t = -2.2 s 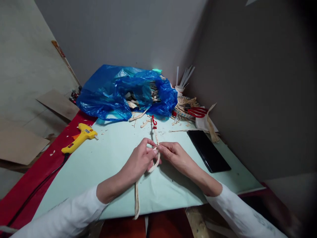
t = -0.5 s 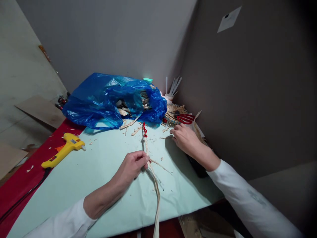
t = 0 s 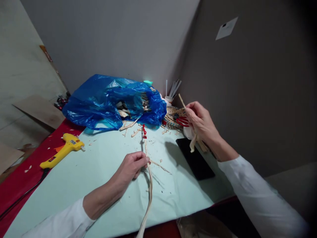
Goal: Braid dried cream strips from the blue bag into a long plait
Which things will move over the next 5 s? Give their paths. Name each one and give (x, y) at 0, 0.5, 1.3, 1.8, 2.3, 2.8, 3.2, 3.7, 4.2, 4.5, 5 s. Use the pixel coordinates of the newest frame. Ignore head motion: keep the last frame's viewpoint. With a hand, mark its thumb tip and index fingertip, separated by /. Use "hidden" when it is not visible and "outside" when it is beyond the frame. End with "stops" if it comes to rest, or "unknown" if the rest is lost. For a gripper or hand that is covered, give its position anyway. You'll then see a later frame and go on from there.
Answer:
thin dried cream strip: (194, 129) (177, 175) (170, 186) (163, 182) (172, 192) (172, 200) hidden hidden hidden hidden hidden
left hand: (150, 157)/(147, 165) (150, 157)/(146, 164) (152, 158)/(146, 164) (151, 159)/(148, 165) (150, 160)/(148, 164) (151, 159)/(149, 163) (152, 160)/(150, 164) (151, 159)/(151, 163) (150, 156)/(151, 162) (151, 158)/(150, 165) (150, 159)/(153, 160)
right hand: (185, 111)/(185, 113) (158, 150)/(160, 152) (155, 168)/(158, 175) (163, 178)/(164, 183) (185, 205)/(189, 226) (183, 189)/(179, 194) (153, 164)/(153, 175) (155, 163)/(157, 175) (156, 162)/(158, 175) (157, 162)/(157, 173) (148, 172)/(147, 171)

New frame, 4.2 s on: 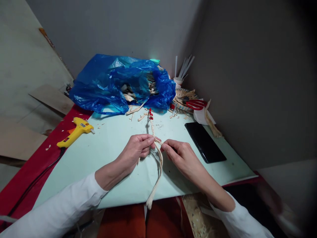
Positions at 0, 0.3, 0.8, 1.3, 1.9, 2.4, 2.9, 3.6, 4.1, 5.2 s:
left hand: (158, 138)/(159, 144) (158, 140)/(157, 147) (157, 142)/(161, 143) (156, 141)/(157, 144) (154, 143)/(155, 133) (156, 149)/(156, 154) (153, 137)/(153, 143) (157, 146)/(155, 148) (155, 147)/(153, 150) (158, 145)/(157, 138)
right hand: (164, 144)/(165, 157) (164, 144)/(164, 155) (155, 154)/(154, 153) (156, 140)/(156, 146) (153, 141)/(160, 154) (157, 140)/(160, 156) (158, 139)/(158, 152) (160, 151)/(154, 140) (163, 160)/(156, 159) (158, 143)/(162, 156)

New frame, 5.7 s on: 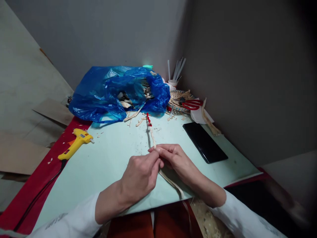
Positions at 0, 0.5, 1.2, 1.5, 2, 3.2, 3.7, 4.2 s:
wide dried cream strip: (208, 120) (208, 120) (208, 120) (208, 120) (208, 120) (180, 146) (164, 163) (168, 167)
left hand: (157, 161)/(160, 167) (156, 145)/(158, 148) (157, 151)/(152, 153) (157, 152)/(153, 155) (158, 148)/(153, 154) (156, 146)/(151, 151) (155, 149)/(152, 150) (158, 145)/(156, 151)
right hand: (156, 148)/(154, 160) (157, 147)/(157, 160) (156, 151)/(152, 146) (159, 151)/(156, 154) (158, 154)/(162, 162) (173, 134)/(173, 135) (154, 146)/(157, 149) (160, 149)/(162, 152)

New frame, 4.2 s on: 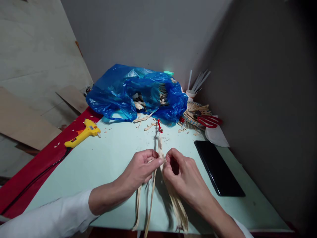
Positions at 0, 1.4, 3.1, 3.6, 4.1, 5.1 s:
wide dried cream strip: (172, 188) (172, 186) (265, 118) (238, 166) stops
left hand: (166, 159)/(161, 164) (161, 164)/(163, 166) (165, 163)/(158, 160) (160, 168)/(153, 167) (164, 159)/(169, 161) (163, 160)/(168, 164)
right hand: (166, 164)/(168, 167) (162, 164)/(166, 164) (276, 137)/(272, 125) (150, 154)/(148, 156) (175, 165)/(175, 173) (165, 172)/(170, 183)

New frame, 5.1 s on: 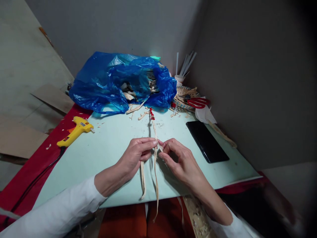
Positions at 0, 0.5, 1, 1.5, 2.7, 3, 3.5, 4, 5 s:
cream plait with loose strands: (157, 141) (156, 141) (156, 144) (154, 143) (157, 144) (159, 144) (157, 144) (154, 148) (151, 152)
left hand: (159, 142)/(164, 145) (159, 142)/(163, 144) (159, 145)/(163, 149) (158, 144)/(159, 152) (161, 159)/(165, 163) (166, 159)/(159, 171) (167, 149)/(164, 150) (158, 154)/(154, 151) (154, 156)/(154, 156)
right hand: (162, 152)/(168, 160) (162, 150)/(162, 162) (164, 160)/(156, 161) (170, 142)/(168, 140) (158, 145)/(153, 151) (159, 144)/(155, 149) (158, 147)/(150, 146) (158, 151)/(157, 149) (156, 165)/(153, 165)

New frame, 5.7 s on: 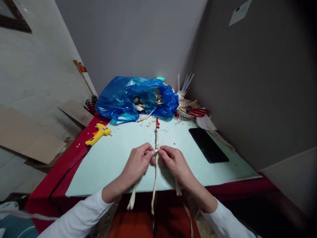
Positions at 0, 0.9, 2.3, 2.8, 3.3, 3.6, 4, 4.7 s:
left hand: (156, 150)/(155, 158) (165, 160)/(167, 163) (165, 151)/(165, 157) (162, 150)/(163, 154) (160, 153)/(158, 158) (164, 156)/(166, 163) (160, 147)/(162, 149) (166, 156)/(165, 154)
right hand: (158, 149)/(161, 161) (162, 147)/(159, 153) (163, 164)/(159, 168) (161, 148)/(159, 159) (162, 151)/(162, 164) (163, 150)/(164, 164) (165, 148)/(165, 161) (163, 155)/(157, 154)

